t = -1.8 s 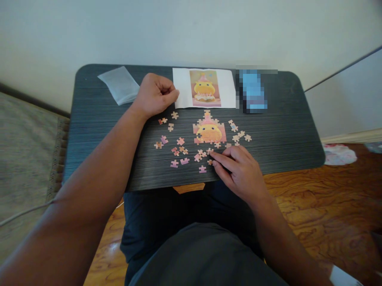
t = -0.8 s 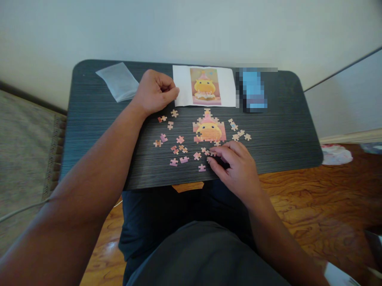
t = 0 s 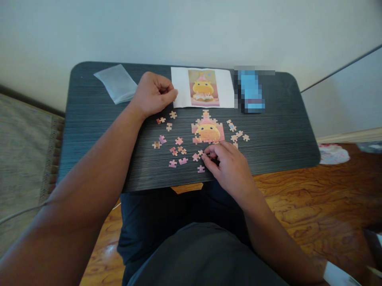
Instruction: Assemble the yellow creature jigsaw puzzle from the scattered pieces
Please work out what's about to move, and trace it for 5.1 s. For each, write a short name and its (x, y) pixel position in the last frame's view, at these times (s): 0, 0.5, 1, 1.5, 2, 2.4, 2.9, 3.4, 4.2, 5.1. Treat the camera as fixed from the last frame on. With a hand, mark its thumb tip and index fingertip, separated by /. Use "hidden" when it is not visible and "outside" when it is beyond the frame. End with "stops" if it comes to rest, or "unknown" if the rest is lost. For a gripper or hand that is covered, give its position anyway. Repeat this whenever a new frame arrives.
small pale pink and cream jigsaw piece: (202, 153) (209, 151) (218, 149) (217, 145) (216, 145) (217, 127) (218, 92) (222, 95) (221, 101) (223, 100)
left hand: (179, 95)/(169, 102) (178, 95)/(170, 102) (177, 96)/(169, 102) (177, 96)/(167, 105) (176, 95)/(168, 105) (175, 95)/(168, 105) (180, 101)/(185, 99) (183, 104)/(185, 106) (187, 106)/(184, 112) (189, 107)/(189, 111)
right hand: (205, 156)/(205, 156) (213, 153)/(213, 153) (219, 156)/(217, 153) (218, 154)/(211, 146) (217, 154)/(212, 146) (218, 139)/(213, 134) (221, 104)/(215, 104) (223, 113)/(219, 115) (219, 118)/(214, 114) (223, 115)/(221, 114)

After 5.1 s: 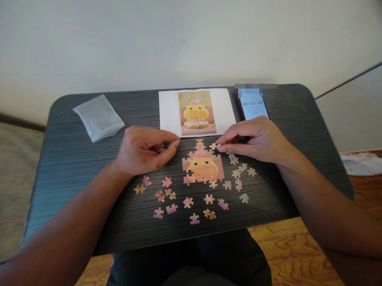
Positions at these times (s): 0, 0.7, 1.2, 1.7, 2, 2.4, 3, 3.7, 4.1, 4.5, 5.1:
small pale pink and cream jigsaw piece: (214, 147) (209, 153) (207, 156) (205, 158) (205, 163) (205, 165) stops
left hand: (177, 143)/(179, 146) (199, 163)/(202, 152) (195, 162)/(200, 158) (197, 161)/(198, 157) (200, 167)/(203, 161) (206, 176)/(206, 162) (207, 177)/(207, 162) (210, 180)/(198, 165) (209, 180)/(200, 164) (207, 179)/(202, 162) (201, 174)/(204, 166)
right hand: (220, 151)/(218, 148) (215, 158)/(211, 152) (213, 164)/(207, 157) (213, 167)/(205, 158) (211, 169)/(206, 162) (210, 168)/(208, 159) (210, 172)/(212, 154) (210, 185)/(208, 158) (211, 182)/(208, 159) (211, 179)/(210, 159) (212, 180)/(212, 155)

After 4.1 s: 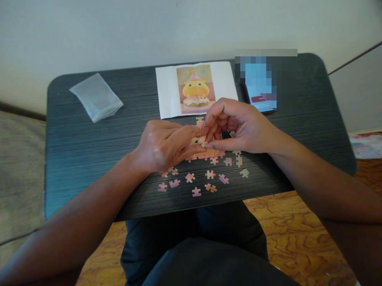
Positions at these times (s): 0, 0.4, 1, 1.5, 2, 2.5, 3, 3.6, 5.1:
small pale pink and cream jigsaw piece: (203, 142) (204, 142) (205, 142) (204, 142) (199, 165) stops
left hand: (208, 153)/(200, 139) (206, 153)/(201, 137) (201, 149)/(204, 141) (200, 149)/(203, 142) (194, 164)/(189, 167) stops
right hand: (210, 153)/(207, 133) (210, 150)/(210, 132) (212, 151)/(211, 128) (210, 150)/(209, 125) (213, 132)/(215, 115) (212, 136)/(214, 119) (212, 138)/(212, 122) (212, 140)/(213, 123) (211, 141)/(214, 125)

